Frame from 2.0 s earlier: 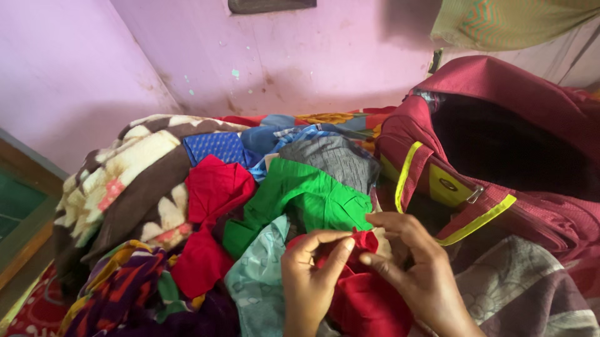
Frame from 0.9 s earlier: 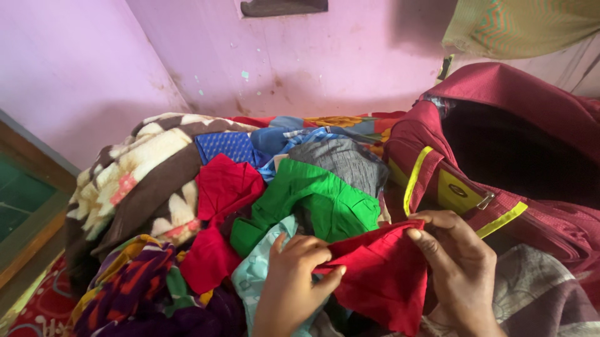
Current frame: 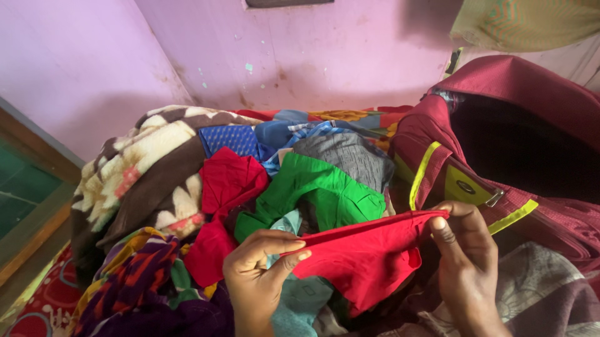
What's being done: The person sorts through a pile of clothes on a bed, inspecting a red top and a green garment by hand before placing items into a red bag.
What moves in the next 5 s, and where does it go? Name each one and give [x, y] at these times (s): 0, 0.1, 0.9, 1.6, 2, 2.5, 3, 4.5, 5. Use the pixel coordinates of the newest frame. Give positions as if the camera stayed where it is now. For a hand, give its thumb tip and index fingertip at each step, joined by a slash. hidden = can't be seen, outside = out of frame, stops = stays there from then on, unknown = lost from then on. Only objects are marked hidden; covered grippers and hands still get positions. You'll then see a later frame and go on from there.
red top: [367, 256] [368, 256] [372, 259] [391, 270] [398, 268] [397, 275] [407, 268] [393, 250] [383, 245]
left hand: [305, 253]/[296, 243] [303, 250]/[294, 242] [349, 235]/[341, 224] [370, 261]/[356, 233] [398, 279]/[389, 249] [384, 254]/[380, 236] [392, 267]/[380, 253] [369, 268]/[354, 248] [351, 257]/[331, 247]
right hand: [436, 221]/[438, 212] [437, 221]/[440, 213] [410, 228]/[430, 199] [409, 235]/[403, 227] [415, 234]/[404, 223] [411, 237]/[404, 225] [423, 224]/[420, 217] [416, 186]/[419, 181] [414, 193]/[421, 185]

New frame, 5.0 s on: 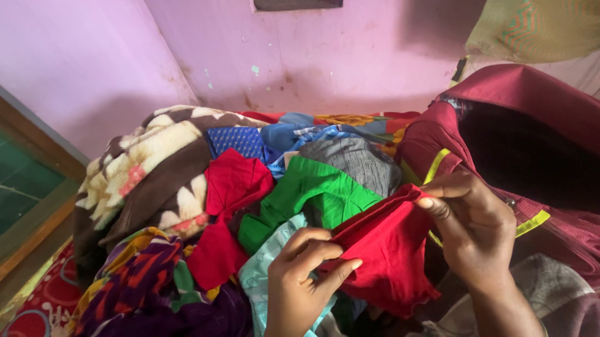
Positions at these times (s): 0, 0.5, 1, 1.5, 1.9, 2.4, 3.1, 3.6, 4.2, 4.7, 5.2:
red top: [390, 253] [389, 261] [399, 256] [401, 242] [374, 242] [347, 266] [357, 264] [358, 243] [358, 248] [359, 245] [355, 240]
left hand: [357, 264]/[336, 253] [350, 249]/[339, 242] [389, 278]/[365, 212] [363, 276]/[344, 268] [328, 272]/[334, 266] [299, 228]/[305, 234] [299, 228]/[302, 214] [319, 228]/[317, 216] [327, 244]/[323, 211] [325, 238]/[330, 215] [360, 258]/[367, 241]
right hand: [423, 201]/[431, 194] [433, 204]/[439, 196] [419, 203]/[431, 200] [455, 164]/[464, 166] [416, 164]/[418, 159] [400, 218]/[395, 230] [429, 241]/[381, 240] [392, 240]/[381, 235] [394, 245]/[389, 226] [395, 247]/[392, 232] [371, 269]/[373, 232]

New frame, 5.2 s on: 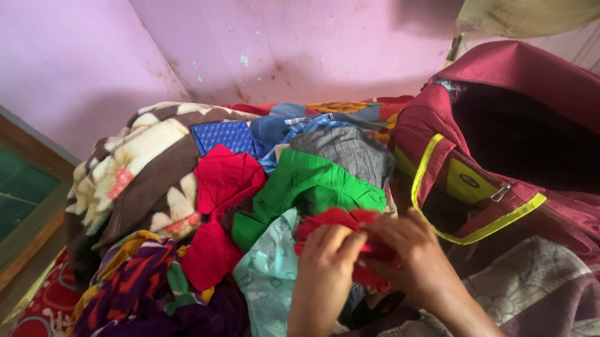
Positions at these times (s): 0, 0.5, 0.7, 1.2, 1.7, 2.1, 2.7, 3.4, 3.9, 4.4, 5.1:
red top: [349, 234] [379, 199] [352, 129] [329, 182] [334, 184] [333, 184] [334, 182] [330, 183] [328, 182] [335, 183] [331, 187]
left hand: [355, 252]/[361, 235] [339, 231]/[339, 214] [331, 230]/[328, 214] [315, 225]/[310, 210] [350, 223]/[340, 195] [360, 231]/[344, 194] [353, 241]/[340, 208] [342, 245]/[326, 213] [374, 219]/[358, 191] [327, 189]/[315, 168] [324, 191]/[302, 175]
right hand: [367, 263]/[367, 224] [400, 184]/[405, 179] [370, 180]/[352, 151] [333, 209]/[327, 191] [344, 169]/[347, 151] [355, 163]/[361, 157] [339, 185]/[334, 179] [336, 192]/[339, 167] [332, 202]/[337, 172] [335, 206]/[346, 173] [338, 205]/[354, 174]

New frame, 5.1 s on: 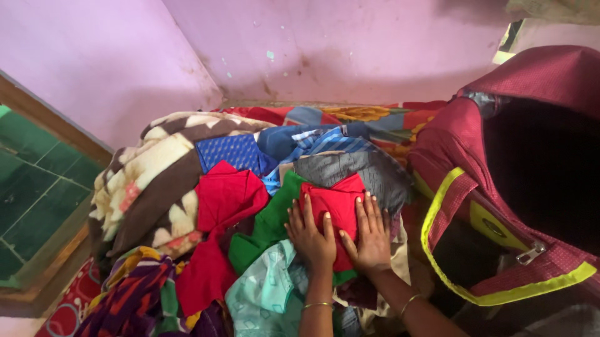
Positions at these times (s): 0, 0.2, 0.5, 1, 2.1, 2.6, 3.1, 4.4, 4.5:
left hand: [328, 214]/[305, 196] [327, 214]/[304, 197] [325, 214]/[303, 197] [351, 237]/[352, 218] [353, 227]/[348, 223] [340, 226]/[338, 223] [329, 227]/[332, 221] [123, 303]/[90, 311] [194, 268]/[158, 254]
right hand: [341, 232]/[361, 198] [341, 233]/[360, 199] [339, 232]/[362, 197] [361, 260]/[370, 228] [385, 274]/[391, 249] [391, 275]/[395, 249] [377, 288]/[369, 254] [380, 291]/[372, 263] [380, 291]/[372, 263]

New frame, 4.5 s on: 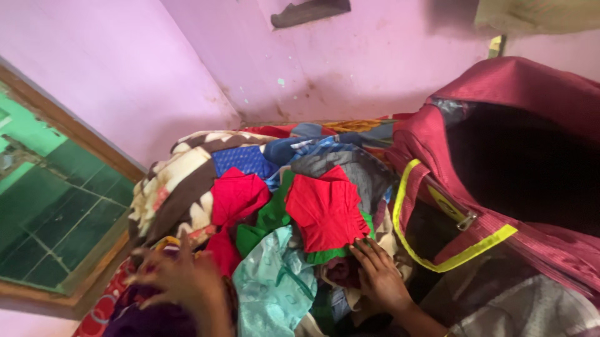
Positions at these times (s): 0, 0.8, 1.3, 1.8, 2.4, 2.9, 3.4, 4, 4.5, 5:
left hand: [205, 249]/[178, 236] [344, 214]/[328, 192] [365, 228]/[327, 188] [364, 230]/[327, 190] [364, 231]/[325, 192] [349, 214]/[326, 193] [344, 215]/[325, 195] [341, 217]/[325, 197] [348, 215]/[316, 200] [348, 215]/[316, 199]
right hand: [362, 272]/[352, 246] [362, 265]/[356, 243] [365, 269]/[360, 244] [369, 250]/[370, 228] [346, 203]/[349, 181] [359, 203]/[366, 204] [311, 223]/[320, 196] [330, 227]/[340, 198] [350, 217]/[351, 196] [384, 251]/[390, 234]

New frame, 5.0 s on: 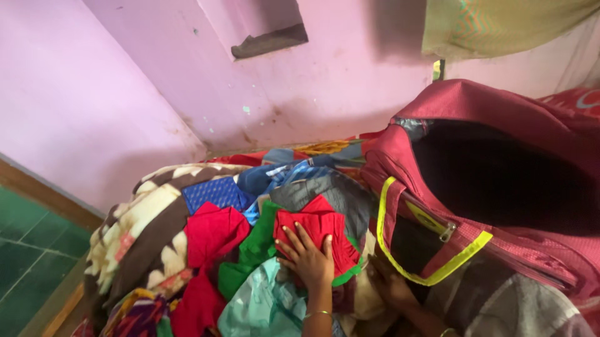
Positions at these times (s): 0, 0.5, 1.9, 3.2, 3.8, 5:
left hand: [329, 235]/[296, 224] [346, 263]/[318, 238] [287, 271]/[274, 260] [289, 260]/[283, 263] [287, 258]/[283, 264] [312, 265]/[299, 245]
right hand: [368, 267]/[371, 249] [363, 288]/[360, 269] [370, 297]/[365, 285] [324, 303]/[318, 276] [355, 240]/[359, 231] [306, 250]/[293, 231]

